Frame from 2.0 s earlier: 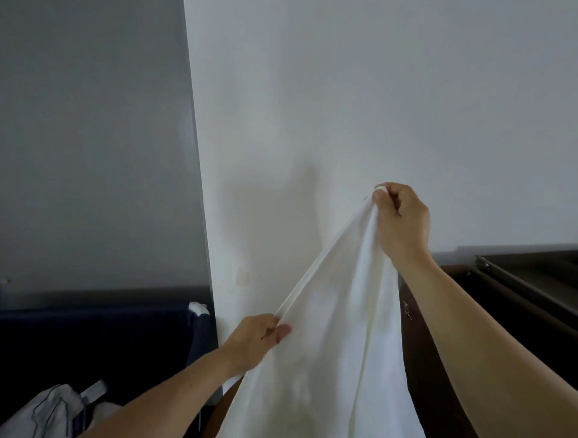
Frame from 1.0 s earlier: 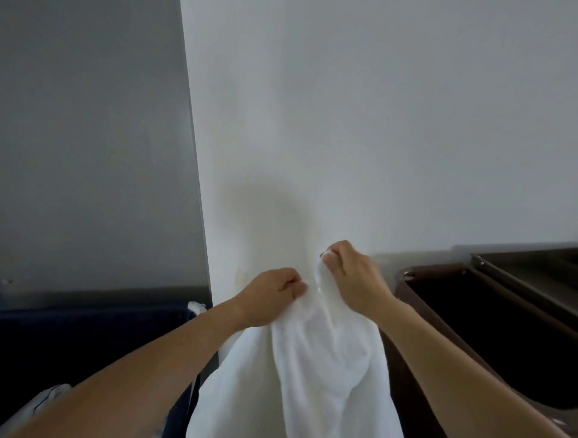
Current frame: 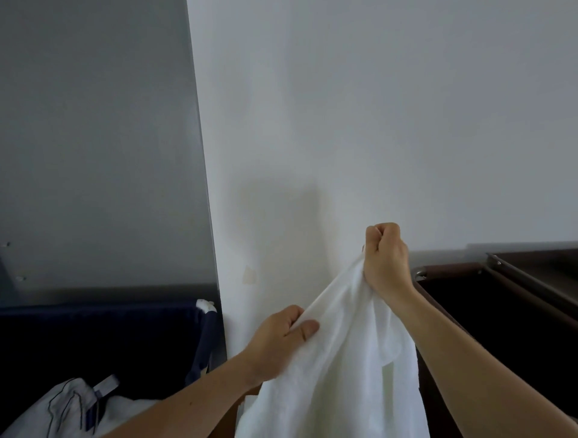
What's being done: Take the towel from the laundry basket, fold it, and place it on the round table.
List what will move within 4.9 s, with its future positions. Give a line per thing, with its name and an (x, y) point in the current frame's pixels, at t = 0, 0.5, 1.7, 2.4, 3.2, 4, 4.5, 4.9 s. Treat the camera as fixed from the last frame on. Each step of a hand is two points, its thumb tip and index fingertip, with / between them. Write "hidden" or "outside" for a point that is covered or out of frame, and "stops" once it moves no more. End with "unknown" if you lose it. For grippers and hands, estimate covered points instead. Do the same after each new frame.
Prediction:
white towel: (348, 375) (354, 370) (335, 374) (337, 372) (325, 367) (336, 385) (326, 376) (318, 360)
left hand: (315, 320)/(309, 330) (276, 353)/(258, 365) (301, 303)/(296, 316) (277, 303)/(280, 307) (225, 266)/(231, 273) (340, 290)/(332, 288) (326, 239)/(316, 258) (295, 204)/(287, 222)
right hand: (375, 228)/(372, 238) (411, 226)/(407, 236) (367, 248)/(362, 256) (384, 254)/(378, 263) (398, 251)/(393, 257) (326, 282)/(327, 282) (333, 307)/(339, 310) (353, 306)/(368, 307)

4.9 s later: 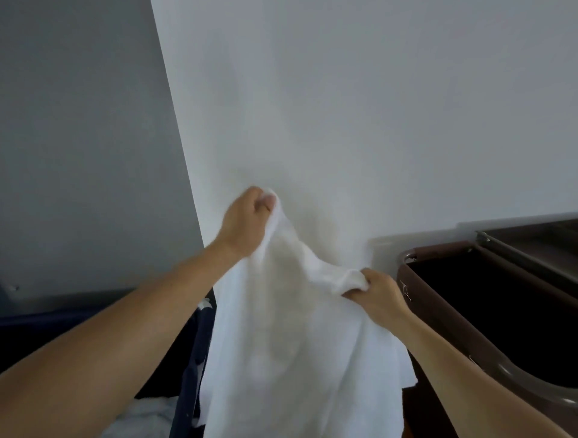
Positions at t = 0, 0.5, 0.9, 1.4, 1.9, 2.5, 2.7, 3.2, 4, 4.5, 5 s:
white towel: (303, 348) (312, 368) (291, 324) (328, 358) (305, 362) (298, 360) (301, 360) (299, 354) (314, 375) (315, 378) (285, 329)
left hand: (270, 194)/(263, 212) (316, 252)/(303, 268) (252, 170)/(246, 188) (312, 271)/(308, 259) (297, 261)/(285, 277) (293, 272)/(279, 288) (291, 271)/(278, 288) (277, 261)/(266, 279) (314, 263)/(310, 294) (313, 270)/(318, 294) (282, 214)/(286, 223)
right hand: (338, 292)/(353, 292) (305, 277)/(318, 264) (343, 299)/(346, 306) (347, 274)/(372, 287) (348, 290)/(366, 296) (332, 278)/(343, 257) (344, 292)/(333, 283) (346, 258)/(349, 256) (319, 260)/(321, 263) (317, 263)/(306, 282) (315, 258)/(316, 246)

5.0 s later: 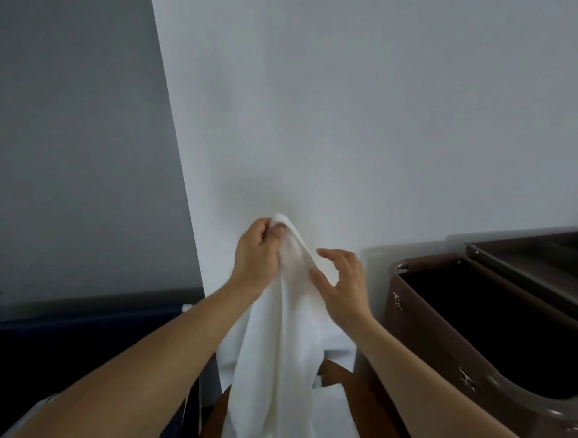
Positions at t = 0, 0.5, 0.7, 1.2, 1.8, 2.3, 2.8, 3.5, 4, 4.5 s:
white towel: (280, 339) (253, 281) (247, 293) (279, 294) (285, 282) (302, 290) (283, 294) (294, 310) (289, 288) (305, 318)
left hand: (278, 223)/(282, 232) (216, 113)/(222, 127) (202, 141)/(200, 155) (176, 183)/(180, 192) (174, 149)/(179, 182) (199, 192)/(195, 200) (180, 170)/(185, 182) (196, 197)/(201, 209) (196, 157)/(198, 165) (164, 193)/(166, 206)
right hand: (310, 268)/(311, 255) (328, 277)/(326, 261) (336, 276)/(339, 275) (360, 175)/(364, 174) (394, 134)/(389, 127) (392, 143)/(388, 133) (375, 159)/(373, 159) (351, 196)/(362, 173) (367, 165)/(377, 160) (406, 215)/(420, 211)

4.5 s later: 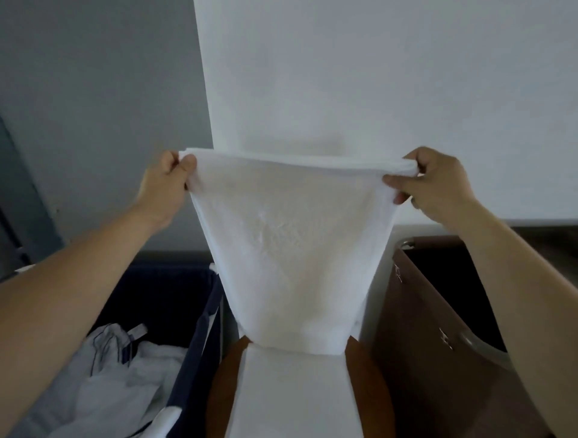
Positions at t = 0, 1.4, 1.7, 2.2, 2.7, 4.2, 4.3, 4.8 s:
white towel: (294, 257) (293, 418) (294, 412) (293, 421) (293, 436) (299, 417) (298, 418) (299, 411)
left hand: (192, 153)/(194, 164) (248, 350)/(246, 354) (246, 349)/(242, 350) (290, 369)/(288, 356) (278, 373)/(274, 362) (278, 413)/(279, 394) (270, 409)/(265, 389) (265, 425)/(250, 405)
right hand: (385, 181)/(397, 177) (341, 356)/(344, 360) (339, 357)/(342, 357) (332, 359)/(346, 365) (326, 376)/(335, 372) (324, 396)/(346, 402) (337, 397)/(353, 406) (355, 424)/outside

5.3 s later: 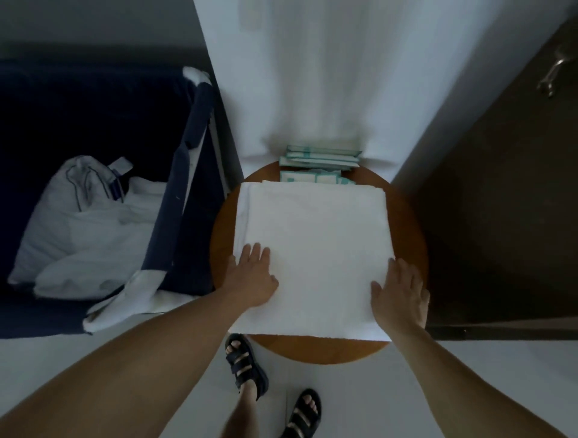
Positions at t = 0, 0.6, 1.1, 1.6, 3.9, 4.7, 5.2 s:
white towel: (104, 248) (104, 248) (104, 248) (104, 248) hidden (474, 100) (396, 147)
left hand: (272, 270)/(265, 244) (142, 196)/(129, 167) (45, 211)/(34, 195) (69, 231)/(62, 219) unknown
right hand: (374, 280)/(392, 261) (187, 189)/(203, 159) (85, 220)/(115, 211) (116, 248)/(136, 224) unknown

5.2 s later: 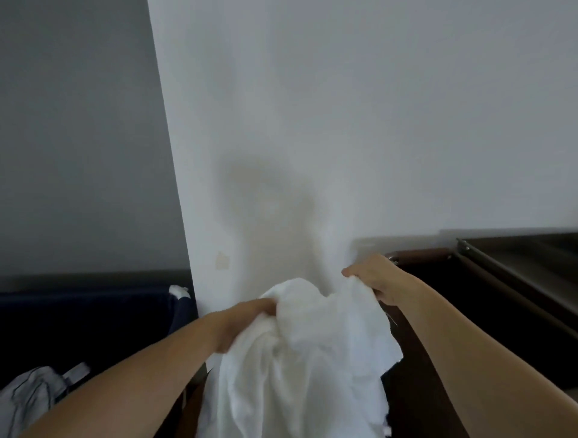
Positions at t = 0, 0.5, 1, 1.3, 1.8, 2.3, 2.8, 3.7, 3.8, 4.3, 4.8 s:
white towel: (303, 361) (294, 362) (281, 360) (294, 360) (301, 345) (286, 362) (286, 362) (281, 354) (273, 359) (307, 320) (283, 359)
left hand: (284, 307)/(284, 323) (286, 271)/(291, 291) (289, 255)/(300, 279) (293, 284)/(288, 273) (284, 308)/(290, 308) (285, 270)/(284, 264) (290, 268)/(289, 279) (287, 284)/(296, 276) (294, 279)/(299, 273) (234, 289)/(239, 281) (287, 285)/(310, 269)
right hand: (346, 277)/(347, 278) (318, 281)/(314, 261) (295, 279)/(299, 283) (304, 261)/(317, 267) (318, 256)/(328, 256) (308, 280)/(324, 281) (309, 279)/(315, 282) (301, 284)/(303, 277) (300, 291)/(315, 291) (352, 220)/(355, 224) (294, 285)/(311, 288)

